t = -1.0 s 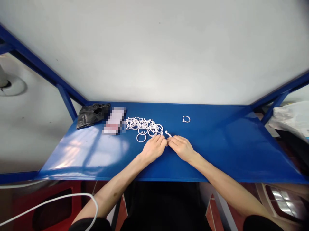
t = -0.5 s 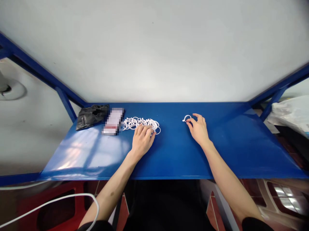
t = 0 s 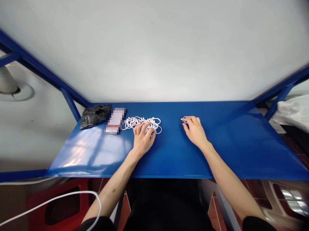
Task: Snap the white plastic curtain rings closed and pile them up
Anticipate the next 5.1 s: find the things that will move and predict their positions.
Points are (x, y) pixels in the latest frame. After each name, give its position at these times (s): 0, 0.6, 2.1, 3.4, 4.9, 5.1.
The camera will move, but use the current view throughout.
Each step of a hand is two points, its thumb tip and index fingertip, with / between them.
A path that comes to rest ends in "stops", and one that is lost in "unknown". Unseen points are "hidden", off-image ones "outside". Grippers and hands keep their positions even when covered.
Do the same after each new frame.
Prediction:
white plastic curtain ring: (185, 120) (172, 130) (163, 131) hidden hidden hidden
left hand: (155, 131)/(154, 131) (166, 142)/(168, 140) (159, 137)/(165, 136) (154, 132)/(148, 118) (172, 152)/(174, 147) (171, 150)/(172, 147)
right hand: (184, 124)/(182, 121) (173, 133)/(173, 133) (170, 137)/(166, 133) (172, 131)/(171, 133) (175, 129)/(174, 126) (176, 129)/(175, 126)

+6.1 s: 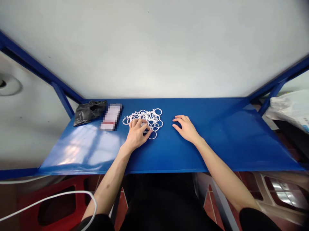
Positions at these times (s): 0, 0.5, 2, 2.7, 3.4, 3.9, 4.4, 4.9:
white plastic curtain ring: (152, 134) (165, 127) (167, 127) (187, 119) stops
white plastic curtain ring: hidden hidden hidden hidden (169, 123) (169, 127) (168, 128) (178, 123)
left hand: (151, 129)/(149, 130) (166, 130)/(168, 122) (165, 123)/(170, 119) (163, 128)/(160, 124) (169, 125)/(169, 124) (168, 123)/(169, 121) (167, 125)/(169, 130) (163, 123)/(162, 121)
right hand: (174, 124)/(172, 122) (169, 129)/(168, 125) (171, 127)/(170, 125) (188, 115)/(188, 114) (172, 123)/(172, 120) (172, 124)/(172, 123) (171, 126)/(170, 128) (178, 119)/(177, 119)

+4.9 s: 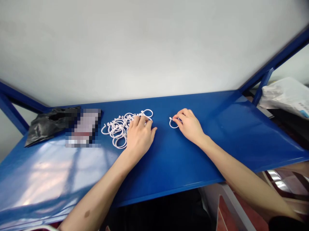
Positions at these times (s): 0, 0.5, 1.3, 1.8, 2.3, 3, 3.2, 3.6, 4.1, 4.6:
white plastic curtain ring: hidden (156, 120) (165, 128) (164, 132) (175, 120) (169, 121) (166, 123) (162, 126) (165, 129) (165, 134)
left hand: (156, 126)/(154, 124) (157, 125)/(157, 126) (162, 126)/(163, 128) (159, 129)/(162, 134) (163, 130)/(159, 122) (161, 129)/(158, 121) (160, 129)/(160, 120) (163, 128)/(164, 131) (162, 125)/(164, 130) (161, 129)/(163, 135)
right hand: (173, 118)/(172, 119) (170, 122)/(169, 119) (166, 126)/(166, 127) (167, 131)/(165, 134) (176, 116)/(172, 116) (170, 125)/(165, 123) (169, 127)/(167, 128) (168, 127)/(164, 126) (168, 126)/(166, 126) (168, 131)/(164, 131)

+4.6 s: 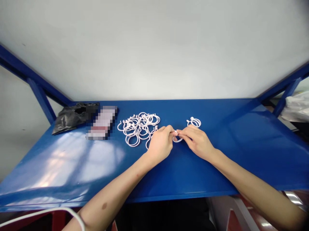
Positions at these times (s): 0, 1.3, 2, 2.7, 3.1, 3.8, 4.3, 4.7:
white plastic curtain ring: hidden hidden (168, 125) (179, 129) (180, 133) (195, 123) (189, 123) (189, 123)
white plastic curtain ring: hidden hidden hidden hidden hidden (152, 142) (160, 139) (171, 138)
left hand: (173, 131)/(175, 138) (156, 126)/(154, 126) (165, 126)/(167, 122) (174, 127)/(173, 124) (175, 128)/(177, 130) (154, 128)/(162, 127) (161, 134)/(161, 136) (171, 134)/(173, 133)
right hand: (181, 135)/(176, 134) (182, 126)/(180, 121) (176, 134)/(173, 129) (181, 132)/(176, 124) (182, 131)/(174, 128) (191, 118)/(186, 114) (177, 133)/(173, 127) (175, 140)/(175, 134)

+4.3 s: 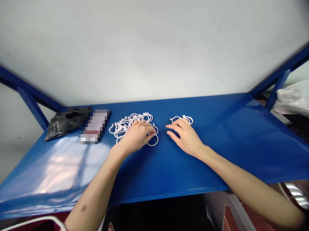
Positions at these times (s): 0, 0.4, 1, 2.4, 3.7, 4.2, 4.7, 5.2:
white plastic curtain ring: (153, 139) (161, 138) (164, 131) (182, 122) hidden hidden hidden hidden
white plastic curtain ring: hidden hidden hidden (154, 130) (167, 136) (171, 129) (177, 129) hidden
left hand: (153, 134)/(154, 136) (162, 133)/(164, 132) (162, 128)/(165, 129) (156, 133)/(155, 134) (162, 132)/(166, 135) (158, 123)/(156, 122) (137, 118)/(137, 111) (167, 132)/(166, 125)
right hand: (168, 132)/(165, 127) (165, 139)/(166, 134) (169, 132)/(165, 128) (182, 115)/(180, 112) (169, 135)/(168, 138) (172, 126)/(170, 127) (178, 119)/(177, 119) (168, 135)/(164, 131)

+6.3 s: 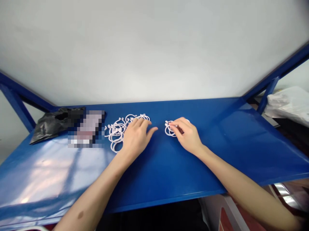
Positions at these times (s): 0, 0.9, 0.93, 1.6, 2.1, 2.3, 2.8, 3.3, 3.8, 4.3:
white plastic curtain ring: hidden (149, 121) (153, 122) (166, 131) (163, 137) (164, 136) (183, 121) (182, 123) hidden hidden
white plastic curtain ring: hidden hidden hidden hidden hidden hidden hidden (144, 127) (161, 128) (165, 132)
left hand: (155, 127)/(151, 125) (154, 125)/(149, 128) (157, 128)/(152, 131) (162, 130)/(159, 129) (160, 133)/(163, 138) (161, 133)/(162, 137) (141, 127)/(143, 124) (138, 130)/(141, 128) (153, 129)/(156, 127) (157, 133)/(162, 130)
right hand: (172, 126)/(169, 125) (171, 126)/(168, 123) (171, 127)/(168, 124) (171, 130)/(168, 125) (168, 137)/(163, 136) (167, 136)/(162, 135) (181, 117)/(179, 115) (178, 118)/(177, 117) (168, 130)/(166, 121) (163, 139)/(163, 122)

